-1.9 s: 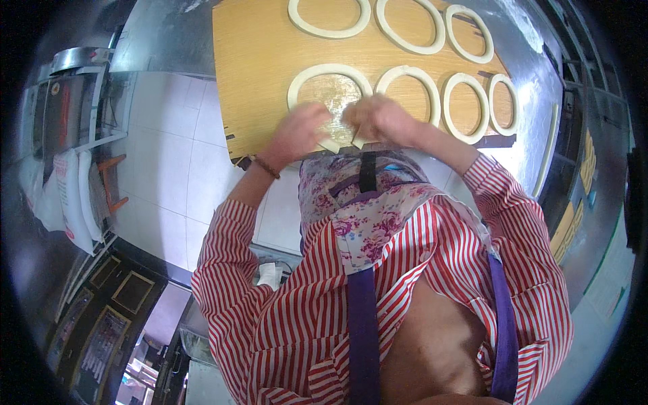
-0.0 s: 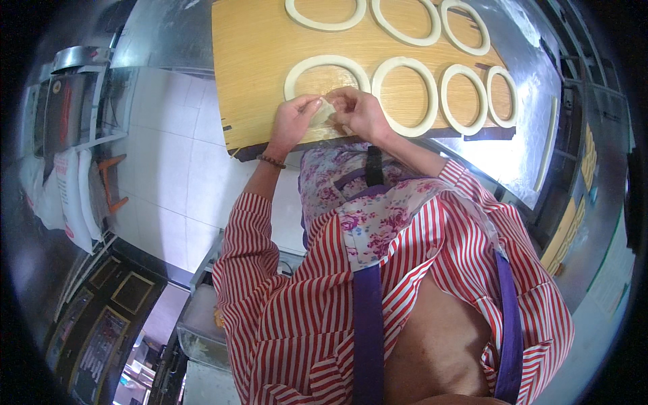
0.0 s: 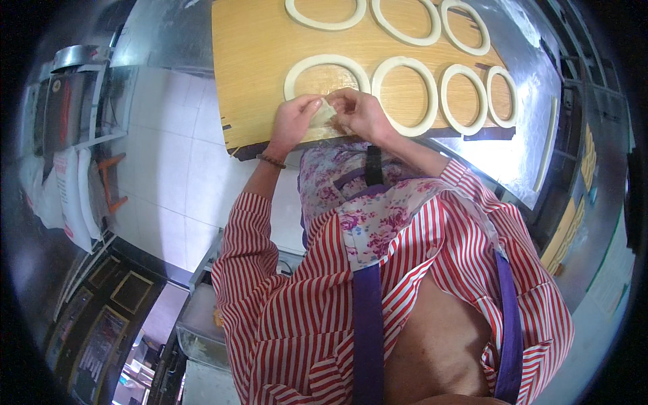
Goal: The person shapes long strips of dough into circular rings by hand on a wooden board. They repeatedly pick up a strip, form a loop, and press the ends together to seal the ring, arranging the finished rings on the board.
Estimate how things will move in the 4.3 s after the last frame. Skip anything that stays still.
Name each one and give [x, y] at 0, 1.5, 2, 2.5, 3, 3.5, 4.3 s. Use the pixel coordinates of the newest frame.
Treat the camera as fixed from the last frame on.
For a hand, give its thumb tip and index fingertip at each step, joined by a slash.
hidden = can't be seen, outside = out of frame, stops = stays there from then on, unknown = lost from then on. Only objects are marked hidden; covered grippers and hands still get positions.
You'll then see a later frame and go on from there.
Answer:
pale dough ring: [327, 60] [331, 56] [336, 55] [340, 54] [342, 54] stops
left hand: [322, 107]/[322, 100] [342, 125]/[342, 104] [337, 120]/[336, 113] [344, 112]/[338, 110] [349, 116]/[342, 114] [340, 119]/[343, 103] [348, 123]/[344, 113]
right hand: [337, 120]/[332, 101] [358, 113]/[353, 110] [354, 123]/[353, 116] [353, 112]/[354, 110] [355, 117]/[357, 115] [350, 119]/[352, 113] [364, 122]/[361, 112]

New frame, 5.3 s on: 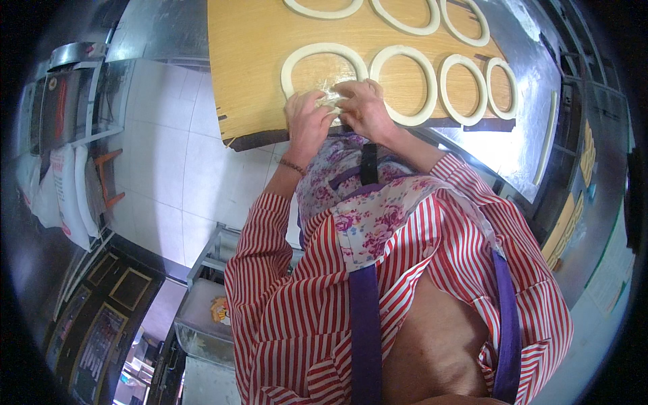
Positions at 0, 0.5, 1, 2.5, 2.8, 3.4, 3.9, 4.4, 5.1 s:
pale dough ring: [324, 48] [329, 47] [333, 44] [338, 130] [338, 133] [333, 146] [335, 145] [337, 146] [339, 149]
left hand: [334, 116]/[331, 107] [321, 113]/[321, 99] [329, 108]/[337, 87] [301, 76]/[296, 60] [323, 63]/[318, 49] [313, 58]/[309, 54] [313, 67]/[315, 51] [322, 67]/[320, 48] [304, 96]/[307, 69]
right hand: [345, 115]/[342, 108] [341, 116]/[342, 111] [346, 115]/[346, 109] [367, 80]/[369, 66] [346, 73]/[353, 58] [328, 65]/[328, 54] [324, 63]/[331, 50] [339, 64]/[340, 51] [346, 70]/[342, 46]

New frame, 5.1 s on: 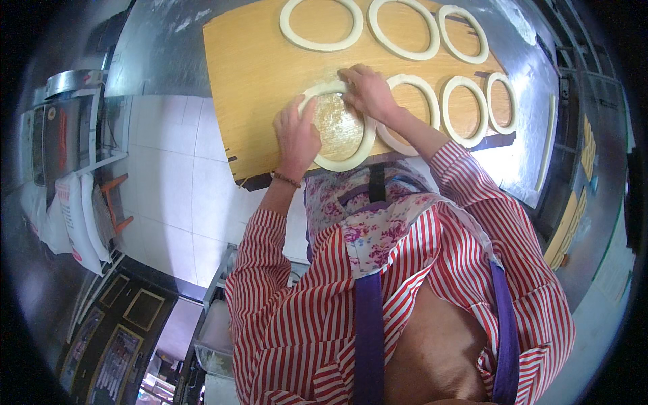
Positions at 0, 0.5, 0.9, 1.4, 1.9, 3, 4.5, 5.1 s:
pale dough ring: [340, 166] [345, 162] [349, 159] [334, 154] [468, 91] stops
long dough strip: [550, 144] [550, 144] [550, 144] [536, 109] [521, 79] [532, 85] outside outside
left hand: [311, 123]/[313, 98] [336, 173]/[336, 156] [349, 132]/[350, 115] [288, 111]/[286, 99] [334, 50]/[341, 35] [451, 56]/[443, 49] [339, 21]/[337, 4] outside
right hand: [347, 98]/[343, 76] [380, 150]/[369, 142] [365, 123]/[361, 110] [458, 134]/[463, 125] [483, 134]/[498, 135] [457, 150]/[465, 147] [414, 22]/[417, 10] outside

